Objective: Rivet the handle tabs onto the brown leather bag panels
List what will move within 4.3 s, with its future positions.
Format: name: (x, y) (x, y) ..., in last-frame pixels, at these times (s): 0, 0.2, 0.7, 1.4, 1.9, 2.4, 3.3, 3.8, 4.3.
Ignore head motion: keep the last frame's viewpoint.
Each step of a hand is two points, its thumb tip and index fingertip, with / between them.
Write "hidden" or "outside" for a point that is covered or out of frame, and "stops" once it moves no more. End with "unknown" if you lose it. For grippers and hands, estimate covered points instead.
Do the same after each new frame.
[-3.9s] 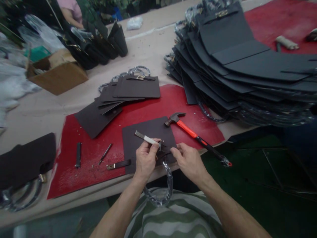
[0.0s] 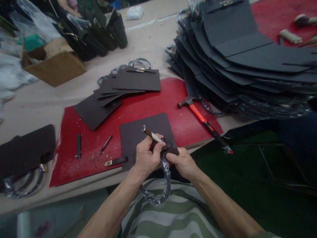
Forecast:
orange and black claw hammer: (204, 122) (204, 122) (204, 122) (203, 123) (202, 130) (267, 148) (195, 126) stops
silver pronged punch: (154, 136) (154, 135) (157, 138) (162, 141) (166, 140) (167, 139) (159, 137) (109, 131) (104, 138)

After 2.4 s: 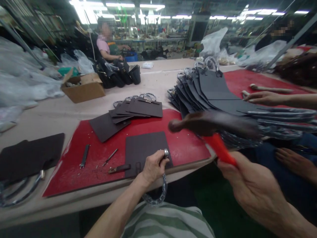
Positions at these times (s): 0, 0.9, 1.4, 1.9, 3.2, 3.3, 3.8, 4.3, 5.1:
orange and black claw hammer: (226, 157) (188, 148) stops
silver pronged punch: (166, 155) (160, 152) (125, 142) (117, 147) (125, 148) (127, 149) (100, 143) (98, 149) (97, 155)
left hand: (166, 159)/(168, 158) (163, 156)/(165, 154) (133, 145)/(133, 144) (124, 150)/(125, 150) (132, 153)/(133, 152) (133, 154)/(134, 153) (106, 148)/(104, 155) (108, 152)/(104, 155) (90, 158)/(84, 162)
right hand: (218, 165)/(217, 171) (176, 163)/(176, 163) (161, 173)/(163, 179) (168, 164)/(166, 162) (159, 183)/(157, 181) (157, 179)/(152, 178) (154, 169)/(153, 179) (152, 167)/(151, 177) (152, 171)/(152, 180)

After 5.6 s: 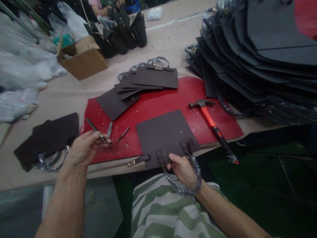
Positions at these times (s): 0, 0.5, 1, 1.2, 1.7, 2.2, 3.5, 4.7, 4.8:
brown leather bag panel with wrapped handle: (165, 138) (167, 137) (170, 137) (170, 135) (168, 137) (167, 138) (167, 131) stops
flat black punch: (96, 130) (156, 135) (163, 135) (163, 135) (158, 140) (158, 143) (165, 139) (165, 146) (164, 145)
left hand: (104, 133)/(100, 136) (162, 141)/(158, 137) (165, 142)/(164, 138) (164, 141)/(162, 138) (162, 145)/(161, 142) (163, 147)/(162, 144) (164, 143)/(167, 139) (166, 144)/(169, 141) (166, 144)/(169, 141)
right hand: (169, 154)/(169, 157) (167, 154)/(165, 155) (170, 155)/(169, 156) (171, 156)/(173, 160) (168, 157)/(167, 158) (166, 156)/(165, 153) (165, 149)/(164, 156) (212, 132)/(214, 128) (211, 129)/(212, 126)

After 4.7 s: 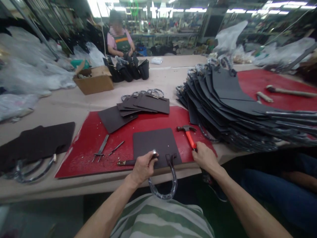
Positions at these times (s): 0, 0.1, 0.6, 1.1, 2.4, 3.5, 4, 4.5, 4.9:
orange and black claw hammer: (195, 147) (195, 145) (185, 159) (195, 150) (196, 148) (195, 150) (185, 158) (194, 147) (191, 144)
right hand: (193, 151)/(194, 148) (192, 148)/(193, 146) (186, 160)/(193, 167) (192, 152)/(199, 161) (166, 166)/(163, 152) (188, 149)/(190, 148) (189, 155)/(194, 162) (188, 150)/(194, 159) (186, 143)/(187, 141)

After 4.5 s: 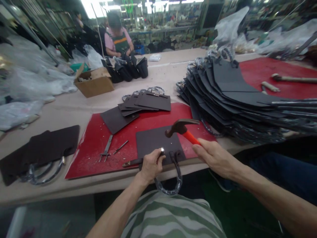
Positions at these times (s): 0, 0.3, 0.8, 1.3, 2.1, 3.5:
flat black punch: (162, 152) (162, 151) (146, 137) (90, 138) (90, 141) (101, 145)
thin round hole punch: (121, 147) (121, 147) (121, 147) (121, 147) (121, 147) (156, 150)
left hand: (163, 156)/(165, 154) (163, 156)/(165, 153) (149, 140)/(148, 139) (97, 139)/(97, 141) (101, 142)/(101, 144) (159, 149)/(158, 149)
right hand: (192, 147)/(199, 156) (190, 140)/(191, 139) (173, 165)/(173, 152) (175, 162)/(177, 151) (171, 159)/(174, 150) (174, 164)/(176, 152)

